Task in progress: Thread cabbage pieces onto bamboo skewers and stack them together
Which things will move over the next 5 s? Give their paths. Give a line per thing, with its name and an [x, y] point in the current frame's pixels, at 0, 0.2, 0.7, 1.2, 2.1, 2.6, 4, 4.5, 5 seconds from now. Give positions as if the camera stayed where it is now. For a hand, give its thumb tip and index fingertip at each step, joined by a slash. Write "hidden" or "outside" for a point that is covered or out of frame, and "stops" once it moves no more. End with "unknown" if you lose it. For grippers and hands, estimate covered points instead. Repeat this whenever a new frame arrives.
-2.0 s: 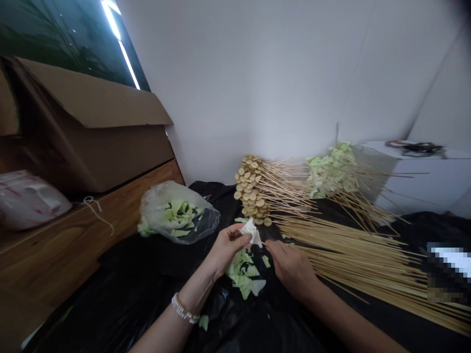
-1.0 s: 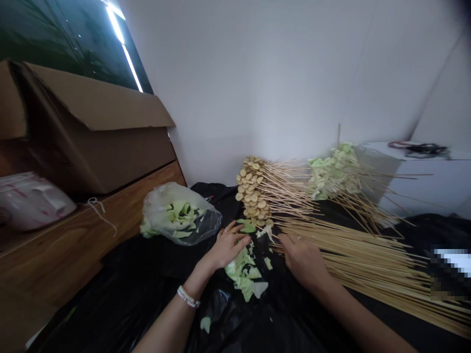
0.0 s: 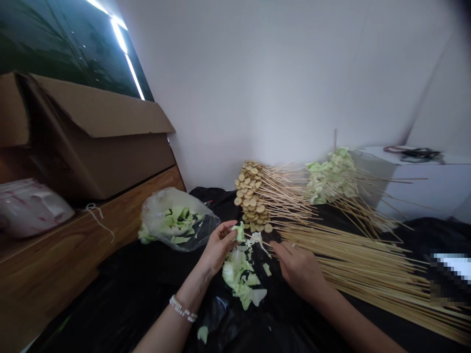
white triangular cabbage piece: [258, 240] [257, 241] [258, 241] [257, 240] [259, 241] [261, 240] [266, 239] [265, 239] [265, 251]
green cabbage piece: [240, 232] [244, 234] [246, 235] [239, 231] [243, 233] [244, 235] [256, 235] [255, 237] [255, 249]
pale cabbage piece: hidden hidden hidden hidden hidden hidden [232, 242] [237, 232] [244, 235]
left hand: [238, 231]/[236, 223] [239, 230]/[243, 222] [239, 229]/[240, 233] [238, 230]/[233, 231] [243, 234]/[237, 236] [247, 238]/[242, 237] [232, 246]/[227, 244] [235, 230]/[232, 219] [242, 234]/[238, 231]
right hand: [282, 253]/[270, 245] [281, 253]/[269, 244] [280, 253]/[269, 245] [280, 253]/[270, 245] [280, 255]/[270, 246] [280, 255]/[270, 247] [283, 250]/[274, 246] [282, 251]/[274, 247] [272, 253]/[270, 258]

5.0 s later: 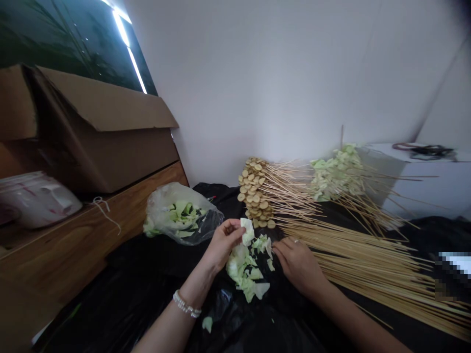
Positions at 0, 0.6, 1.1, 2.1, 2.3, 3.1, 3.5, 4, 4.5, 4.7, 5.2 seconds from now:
bamboo skewer: [274, 248] [351, 300] [351, 301] [346, 297] [344, 295] [275, 250] [276, 251] [269, 240] stops
white triangular cabbage piece: [268, 246] hidden hidden hidden hidden [268, 247] [268, 247] [261, 236] [261, 237] stops
green cabbage piece: [260, 243] hidden hidden [267, 241] [268, 242] [261, 244] [260, 244] [253, 234] stops
pale cabbage piece: [247, 230] [262, 244] [268, 244] [257, 240] [258, 242] [254, 233] [238, 221] [237, 220] [245, 222] [244, 221] [247, 224]
left hand: [246, 229]/[242, 226] [268, 252]/[267, 240] [267, 253]/[271, 233] [264, 249]/[261, 228] [263, 252]/[262, 231] [257, 238]/[253, 237] [244, 226]/[239, 232] [241, 225]/[239, 227] [246, 229]/[244, 222] stops
right hand: [275, 249]/[273, 253] [269, 249]/[264, 244] [268, 247]/[265, 249] [270, 246]/[266, 248] [272, 244]/[270, 250] [277, 242]/[271, 242] [282, 252]/[284, 260] [279, 247]/[270, 245] [279, 246]/[272, 245] [279, 246]/[271, 248] [278, 246]/[272, 251]

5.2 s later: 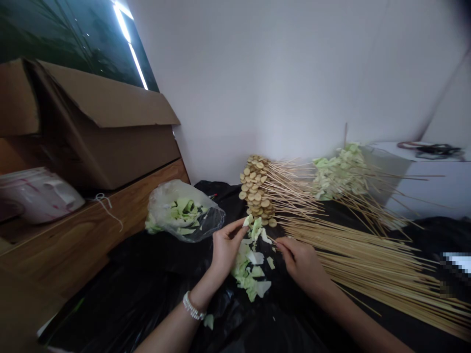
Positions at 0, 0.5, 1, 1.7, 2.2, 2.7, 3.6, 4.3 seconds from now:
bamboo skewer: [273, 240] [271, 240] [280, 231] [279, 232] [271, 238] [271, 238] [273, 241] [278, 244]
white triangular cabbage piece: [265, 236] [263, 235] [273, 224] [271, 225] [263, 233] [263, 233] [266, 236] [274, 245]
green cabbage piece: [257, 229] [256, 231] [266, 218] [264, 220] [256, 228] [257, 228] [259, 231] [268, 240]
pale cabbage piece: [249, 222] [251, 224] [261, 212] [259, 214] [250, 223] [252, 224] [256, 226] [265, 234]
small white cabbage piece: [256, 258] [256, 258] [257, 257] [255, 243] [240, 215] [247, 219] [251, 222] [261, 229]
left hand: [248, 228]/[248, 220] [250, 229]/[251, 221] [260, 268]/[261, 254] [251, 245]/[259, 244] [241, 222]/[239, 214] [245, 225]/[246, 217] [250, 228]/[251, 220] [258, 234]/[259, 226]
right hand: [280, 245]/[273, 249] [279, 246]/[274, 250] [287, 236]/[282, 238] [286, 237]/[280, 238] [280, 244]/[272, 245] [281, 243]/[273, 245] [282, 246]/[277, 253] [279, 245]/[278, 256]

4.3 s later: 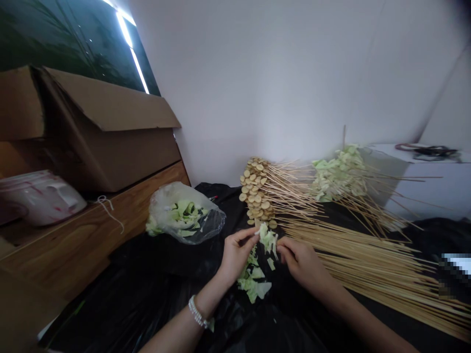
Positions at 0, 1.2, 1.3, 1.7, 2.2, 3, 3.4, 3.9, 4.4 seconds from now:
bamboo skewer: [278, 245] [267, 243] [266, 241] [263, 244] [264, 242] stops
white triangular cabbage piece: [274, 246] [256, 236] [254, 234] [252, 238] [255, 239] stops
green cabbage piece: [269, 241] [248, 221] [248, 225] [247, 230] stops
pale cabbage piece: [265, 235] [243, 217] [243, 216] [238, 220] [241, 214] [242, 214] [243, 214] [245, 216] [242, 223]
small white cabbage piece: [261, 230] [239, 218] [238, 216] [233, 223] [236, 216] [237, 217] [238, 216] [237, 215] [237, 223]
left hand: [259, 235]/[260, 227] [248, 226]/[251, 221] [243, 223]/[248, 218] [251, 231]/[252, 225] [241, 221]/[247, 217] [242, 220]/[249, 217] [238, 218]/[249, 213] [245, 223]/[251, 218] [235, 215]/[239, 212]
right hand: [280, 246]/[279, 257] [273, 249]/[268, 260] [272, 249]/[269, 260] [271, 251]/[272, 268] [272, 250]/[265, 256] [276, 250]/[267, 254] [270, 251]/[263, 258] [277, 249]/[269, 256] [277, 250]/[269, 254]

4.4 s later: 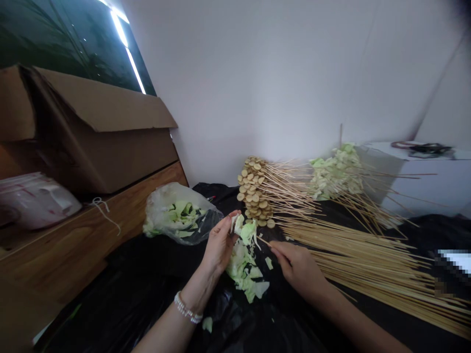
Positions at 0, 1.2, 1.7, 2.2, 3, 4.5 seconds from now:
bamboo skewer: [264, 241] [275, 239] [349, 141] stops
white triangular cabbage piece: [255, 237] [247, 228] [330, 133] hidden hidden hidden
green cabbage piece: [248, 231] [238, 224] [324, 129] hidden hidden hidden
pale cabbage piece: [239, 224] [230, 219] [319, 127] hidden hidden hidden
large cabbage leaf piece: [237, 265] [237, 265] [237, 265] [237, 265] [237, 265] [263, 249]
left hand: [232, 216]/[236, 213] [222, 213]/[228, 209] [231, 219]/[235, 214] [232, 221]/[236, 218] [240, 222]/[243, 222] [257, 234]/[259, 227]
right hand: [275, 250]/[267, 254] [297, 251]/[283, 245] [357, 151]/[351, 151] [347, 160]/[350, 167] [306, 241]/[304, 245] [263, 262]/[260, 245]

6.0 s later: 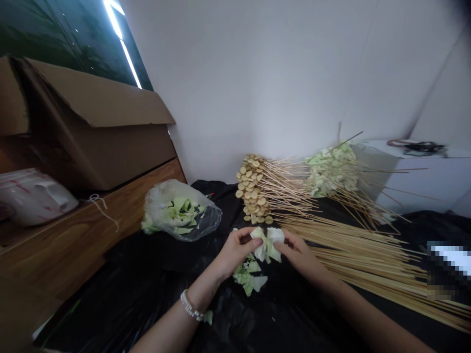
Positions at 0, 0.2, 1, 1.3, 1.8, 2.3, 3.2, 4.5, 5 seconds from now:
large cabbage leaf piece: [265, 243] [247, 231] [262, 241] [262, 238] [270, 237] [268, 238] [263, 231] [265, 241] [261, 242]
torn cabbage leaf piece: [275, 241] [275, 245] [268, 265] stops
left hand: [263, 239]/[263, 232] [249, 225]/[255, 227] [269, 248]/[263, 231] [265, 245]/[261, 228] [262, 238]/[262, 229] [268, 253]/[272, 234] [264, 242]/[265, 233] stops
right hand: [273, 242]/[269, 239] [272, 245]/[267, 241] [265, 256]/[261, 244] [267, 251]/[257, 241] [272, 238]/[264, 240] [268, 242]/[264, 246] [270, 241]/[265, 241] [265, 254]/[264, 240] [267, 251]/[261, 238]

